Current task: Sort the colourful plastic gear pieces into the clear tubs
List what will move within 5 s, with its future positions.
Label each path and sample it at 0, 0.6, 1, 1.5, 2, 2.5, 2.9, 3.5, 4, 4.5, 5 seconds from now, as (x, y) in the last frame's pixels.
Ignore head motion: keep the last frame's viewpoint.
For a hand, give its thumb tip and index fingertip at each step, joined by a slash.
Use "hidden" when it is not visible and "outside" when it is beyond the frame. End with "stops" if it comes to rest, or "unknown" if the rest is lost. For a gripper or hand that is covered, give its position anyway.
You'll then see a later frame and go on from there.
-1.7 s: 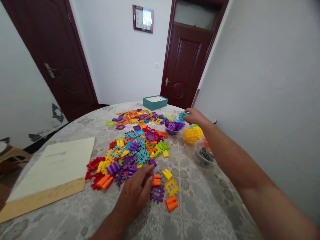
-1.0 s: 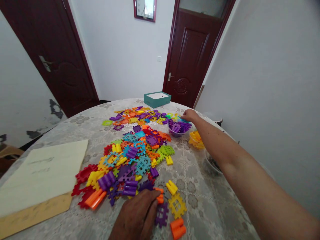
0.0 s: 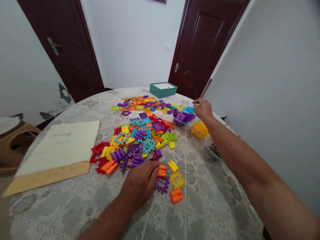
small purple tube piece: (158, 154) (158, 154) (160, 153) (171, 152) (174, 156) (169, 156) (165, 165) (173, 150) (172, 152) (166, 156) hidden
solid purple square gear: (153, 165) (153, 165) (153, 165) (153, 165) (156, 174) (151, 155) (160, 162) (171, 147) (170, 149) (161, 155) (167, 151)
purple lattice gear: (162, 183) (162, 183) (162, 183) (162, 183) (162, 183) (162, 183) (162, 183) (165, 188) (157, 161) (159, 160) (166, 154)
left hand: (157, 170)/(162, 165) (141, 155)/(145, 150) (152, 166)/(155, 160) (154, 166)/(161, 162) (161, 188)/(163, 175) (148, 158)/(149, 149) (162, 168)/(159, 162) (167, 203)/(167, 194) (153, 164)/(154, 163) (158, 161)/(156, 161) (158, 163)/(159, 161)
right hand: (196, 104)/(192, 103) (168, 158)/(159, 151) (159, 159)/(157, 152) (175, 148)/(171, 148) (175, 147)/(174, 154) (171, 155)/(170, 154) (166, 164)/(165, 160) (176, 148)/(175, 143) (175, 156)/(173, 147) (167, 161)/(164, 154) (170, 155)/(168, 147)

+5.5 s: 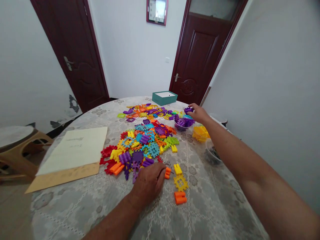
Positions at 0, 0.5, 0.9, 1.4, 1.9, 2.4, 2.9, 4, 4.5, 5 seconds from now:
solid purple square gear: (189, 110) (182, 116) (182, 116) (181, 114) (180, 119) hidden hidden hidden hidden hidden
purple lattice gear: (189, 111) (182, 117) (182, 117) (181, 115) (180, 120) hidden hidden hidden hidden hidden
yellow double-tube piece: (178, 169) (178, 169) (178, 169) (178, 169) (178, 169) (178, 169) (182, 153) (181, 156) (168, 167) (168, 167)
small yellow tube piece: (174, 149) (174, 149) (174, 149) (174, 149) (174, 149) (174, 149) (174, 149) (178, 155) (161, 166) (161, 166)
left hand: (164, 171)/(167, 170) (164, 173)/(168, 173) (164, 173)/(167, 174) (165, 175)/(168, 174) (165, 173)/(167, 173) (166, 178)/(168, 172) (167, 175)/(169, 171) (165, 171)/(166, 162) (169, 169)/(168, 156) (171, 170)/(171, 160)
right hand: (188, 113)/(188, 107) (184, 117)/(181, 113) (186, 115)/(183, 110) (184, 117)/(183, 108) (189, 120)/(184, 117) (179, 162)/(176, 158) (181, 156)/(179, 150) (178, 159)/(177, 150) (167, 180)/(161, 165) (172, 173)/(165, 168)

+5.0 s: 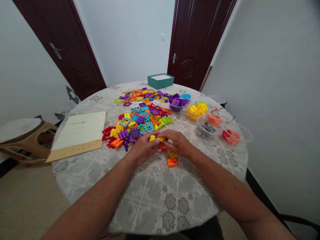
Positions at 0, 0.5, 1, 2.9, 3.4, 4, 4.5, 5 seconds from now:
yellow double-tube piece: (159, 139) (157, 140) (154, 136) (159, 141) (185, 117) (198, 104) hidden hidden
small yellow tube piece: (153, 139) (154, 140) (153, 136) (157, 141) (183, 118) (197, 105) hidden hidden
yellow lattice gear: (173, 154) (173, 154) (173, 151) (159, 143) (186, 118) (198, 105) hidden hidden
orange double-tube piece: (163, 145) (163, 145) (163, 145) (163, 145) (163, 145) (163, 145) (165, 146) (162, 137)
orange double-tube piece: (172, 163) (172, 163) (172, 163) (172, 163) (172, 163) (172, 163) (171, 163) (173, 140)
left hand: (161, 141)/(162, 134) (162, 144)/(162, 132) (157, 139)/(158, 131) (161, 143)/(158, 130) (158, 140)/(158, 136) (156, 141)/(158, 137) (162, 149)/(167, 142) (162, 144)/(161, 133)
right hand: (162, 143)/(156, 139) (160, 141)/(156, 137) (177, 158)/(172, 150) (155, 151)/(155, 139) (181, 123)/(182, 116) (199, 108)/(196, 99) (170, 170)/(168, 163) (172, 139)/(171, 136)

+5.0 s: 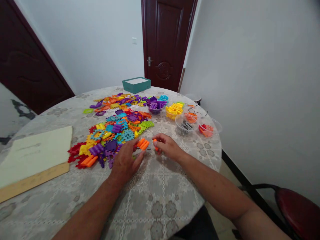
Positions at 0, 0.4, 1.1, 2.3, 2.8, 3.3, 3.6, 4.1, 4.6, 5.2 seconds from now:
orange double-tube piece: (143, 144) (151, 149) (160, 140) (194, 111) hidden hidden hidden hidden hidden hidden
orange double-tube piece: (155, 145) (153, 150) (162, 144) (192, 114) hidden hidden hidden hidden hidden hidden
lime green lattice gear: hidden hidden (132, 159) (132, 159) (132, 159) (142, 161) (139, 155) (147, 153) (145, 153) (153, 136)
purple triple-tube piece: (123, 150) (123, 150) (123, 150) (123, 150) (123, 150) (123, 150) (123, 150) (123, 150) (123, 150) (130, 141)
left hand: (143, 152)/(140, 141) (152, 159)/(149, 151) (116, 146)/(119, 144) (134, 163)/(134, 162) (136, 165)/(137, 161) (138, 166)/(140, 158) (136, 165)/(139, 158) (108, 160)/(107, 149) (100, 157)/(100, 147) (129, 145)/(127, 140)
right hand: (153, 144)/(153, 141) (148, 154)/(147, 153) (157, 140)/(159, 141) (194, 107)/(195, 107) (196, 107)/(195, 108) (150, 145)/(147, 142) (136, 162)/(133, 155) (144, 153)/(146, 154) (144, 153)/(145, 154) (155, 136)/(154, 135)

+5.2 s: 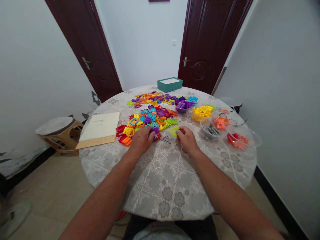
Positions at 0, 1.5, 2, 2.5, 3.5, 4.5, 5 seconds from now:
lime green lattice gear: (175, 132) hidden hidden hidden (170, 141) (165, 135) (164, 134)
solid lime green gear: (171, 122) (171, 122) (171, 122) (167, 122) (168, 129) (167, 134) (167, 133)
purple triple-tube piece: (155, 131) (163, 144) stops
right hand: (177, 131)/(176, 130) (176, 122)/(173, 116) (172, 126)/(169, 119) (172, 124)/(170, 121) (168, 136)/(168, 134) (171, 134)/(172, 130) (173, 131)/(173, 127)

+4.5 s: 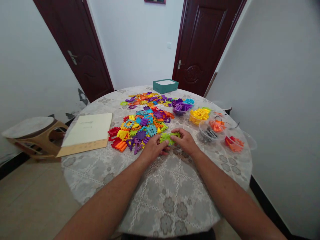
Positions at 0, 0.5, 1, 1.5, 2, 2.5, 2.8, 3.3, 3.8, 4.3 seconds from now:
lime green lattice gear: (166, 139) (166, 138) (158, 135) (146, 131) (153, 133) (158, 135) (158, 134) (166, 141) (165, 138) (170, 142)
solid lime green gear: (167, 138) (167, 137) (157, 134) (145, 130) (153, 132) (158, 134) (158, 134) (166, 140) (165, 136) (172, 140)
lime green gear: hidden hidden hidden (161, 131) (177, 140) (178, 139) (180, 141) (168, 140) (165, 135) (171, 140)
left hand: (169, 142)/(167, 140) (167, 137)/(163, 137) (162, 136)/(158, 133) (148, 132)/(144, 130) (156, 134)/(153, 132) (159, 134)/(156, 134) (158, 136)/(155, 134) (165, 136)/(167, 135) (170, 142)/(168, 134) (173, 144)/(170, 133)
right hand: (171, 138)/(171, 134) (174, 135)/(173, 130) (173, 134)/(169, 127) (162, 131)/(161, 124) (177, 144)/(173, 137) (178, 144)/(175, 133) (181, 147)/(176, 137) (171, 146)/(167, 132) (171, 142)/(171, 129) (169, 144)/(168, 133)

